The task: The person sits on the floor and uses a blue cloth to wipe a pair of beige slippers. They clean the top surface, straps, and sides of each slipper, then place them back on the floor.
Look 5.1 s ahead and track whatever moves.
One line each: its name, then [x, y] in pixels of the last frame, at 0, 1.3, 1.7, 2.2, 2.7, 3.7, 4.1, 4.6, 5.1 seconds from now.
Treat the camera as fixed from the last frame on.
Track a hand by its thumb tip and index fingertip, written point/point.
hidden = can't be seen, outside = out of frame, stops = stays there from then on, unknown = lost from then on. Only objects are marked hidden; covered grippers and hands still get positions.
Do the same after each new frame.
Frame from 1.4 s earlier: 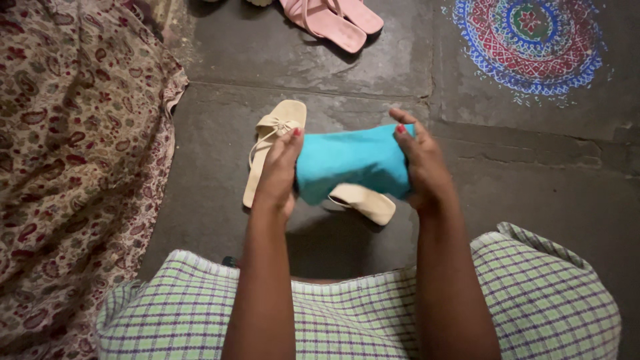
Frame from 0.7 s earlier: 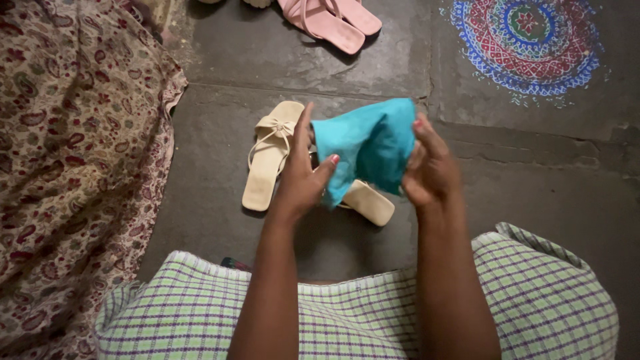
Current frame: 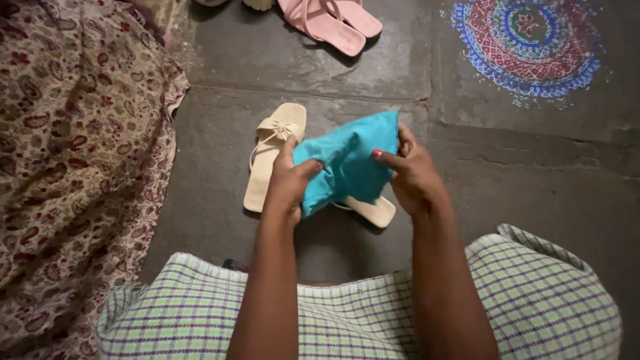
blue cloth: [348, 160] [329, 151] [341, 164] [352, 158] [352, 162] [355, 159] [384, 145] [373, 187] [357, 186]
beige slipper: [370, 209] [370, 209] [370, 209] [370, 209] [370, 209] [370, 209] [370, 209] [328, 179] [326, 178]
left hand: [320, 166]/[297, 135] [297, 133]/[304, 129] [321, 149]/[315, 141] [292, 141]/[302, 127] [289, 136]/[300, 133] [316, 149]/[321, 143] [378, 183]/[374, 147] [343, 185]/[305, 158] [334, 189]/[305, 163]
right hand: [373, 154]/[378, 121] [346, 163]/[352, 137] [359, 154]/[366, 127] [395, 144]/[393, 131] [383, 146]/[391, 121] [404, 135]/[389, 132] [363, 162]/[366, 161] [376, 182]/[377, 180] [358, 201]/[364, 187]

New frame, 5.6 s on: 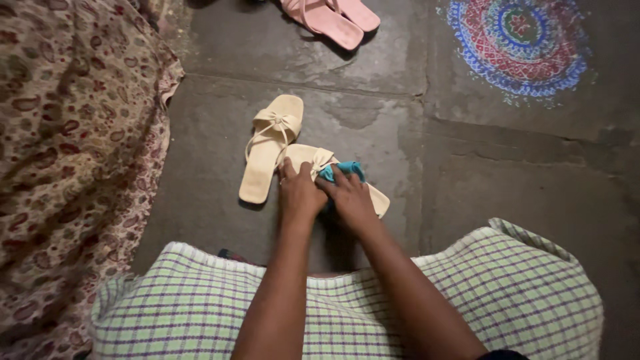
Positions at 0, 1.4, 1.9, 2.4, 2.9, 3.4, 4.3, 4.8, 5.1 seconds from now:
blue cloth: [342, 172] [334, 182] [380, 202] [347, 199] [333, 199] [337, 192] [347, 212] [355, 208] [337, 191]
beige slipper: [330, 175] [319, 175] [326, 199] [322, 196] [319, 193] [324, 198] stops
left hand: [318, 184]/[308, 164] [316, 193]/[315, 154] [319, 179]/[314, 159] [318, 181]/[305, 158] [317, 187]/[310, 160] [315, 185]/[292, 151] [319, 191]/[293, 154] [321, 191]/[293, 157] [320, 190]/[293, 160]
right hand: [335, 205]/[321, 181] [337, 187]/[329, 175] [391, 188]/[389, 180] [351, 199]/[345, 177] [342, 202]/[331, 179] [351, 196]/[337, 177] [350, 205]/[340, 191] [360, 195]/[356, 182] [353, 195]/[338, 172]

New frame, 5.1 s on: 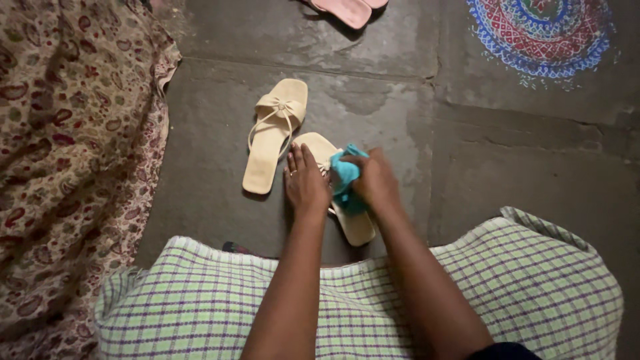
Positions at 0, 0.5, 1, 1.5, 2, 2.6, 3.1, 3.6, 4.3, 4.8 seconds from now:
blue cloth: [345, 176] [367, 175] [347, 158] [347, 159] [353, 160] [349, 160] [357, 160] [344, 165] [353, 164] [346, 162]
left hand: [327, 175]/[300, 144] [327, 179]/[298, 146] [325, 174]/[315, 154] [328, 162]/[318, 157] [324, 160]/[325, 166] [321, 161]/[320, 167] [323, 161]/[321, 166] [323, 159]/[320, 165] [328, 170]/[324, 161] [325, 171]/[323, 163]
right hand: [362, 180]/[346, 157] [375, 173]/[366, 154] [334, 177]/[346, 150] [348, 175]/[348, 148] [353, 173]/[350, 150] [348, 177]/[347, 157] [352, 173]/[351, 155] [344, 178]/[341, 159] [347, 168]/[345, 150] [343, 166]/[342, 147]

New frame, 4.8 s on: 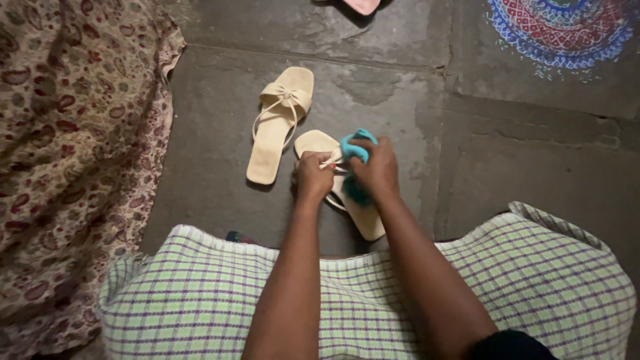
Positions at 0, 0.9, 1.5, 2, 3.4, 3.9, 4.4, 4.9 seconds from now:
blue cloth: [355, 156] [362, 165] [369, 159] [361, 161] [357, 161] [359, 158] [360, 155] [367, 152]
right hand: [352, 160]/[351, 140] [360, 160]/[361, 144] [371, 151]/[375, 134] [362, 156]/[360, 141] [356, 163]/[350, 151] [355, 160]/[353, 150] [357, 162]/[358, 147] [363, 155]/[362, 141]

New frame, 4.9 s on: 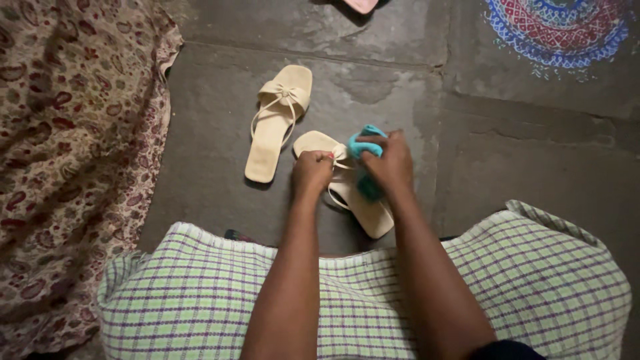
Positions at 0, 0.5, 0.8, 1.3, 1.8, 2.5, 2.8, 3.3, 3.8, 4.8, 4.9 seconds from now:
blue cloth: [366, 150] [354, 152] [350, 152] [365, 143] [378, 143] [399, 133] [444, 136] [432, 137] [353, 166] [346, 149] [345, 156]
beige slipper: [342, 184] [341, 183] [340, 185] [344, 184] [346, 185] [363, 158] [384, 164] [336, 131] [318, 137] [315, 133] [313, 132]
beige slipper: [278, 122] [278, 122] [278, 122] [278, 122] [278, 122] [278, 122] [278, 122] [279, 122] [254, 122] stops
left hand: [331, 155]/[329, 156] [333, 157]/[329, 156] [333, 157]/[332, 155] [335, 158]/[334, 156] [318, 175]/[321, 164] [361, 172]/[352, 176] [349, 162]/[352, 143] [340, 162]/[342, 150] [338, 162]/[328, 161] [328, 165]/[323, 157] [327, 164]/[322, 157]
right hand: [361, 153]/[361, 139] [356, 159]/[351, 147] [352, 158]/[350, 147] [363, 151]/[369, 138] [380, 142]/[381, 120] [404, 132]/[412, 109] [454, 134]/[476, 113] [440, 133]/[458, 110] [355, 174]/[351, 151] [345, 163]/[342, 146] [344, 166]/[342, 156]

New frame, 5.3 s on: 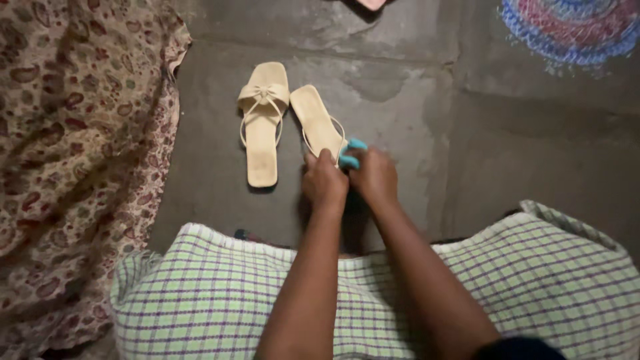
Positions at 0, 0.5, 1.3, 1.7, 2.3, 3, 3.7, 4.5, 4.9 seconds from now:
blue cloth: [351, 156] [351, 167] [356, 164] [361, 174] [394, 175] [367, 203] [361, 198] [379, 170] [369, 178]
beige slipper: [321, 132] [320, 132] [321, 135] [325, 135] [333, 143] stops
right hand: [350, 168]/[349, 156] [347, 168]/[345, 156] [353, 161]/[356, 151] [357, 164]/[366, 151] [390, 166]/[402, 154] [366, 205]/[368, 185] [359, 193]/[358, 180] [379, 168]/[383, 158] [369, 177]/[370, 167]

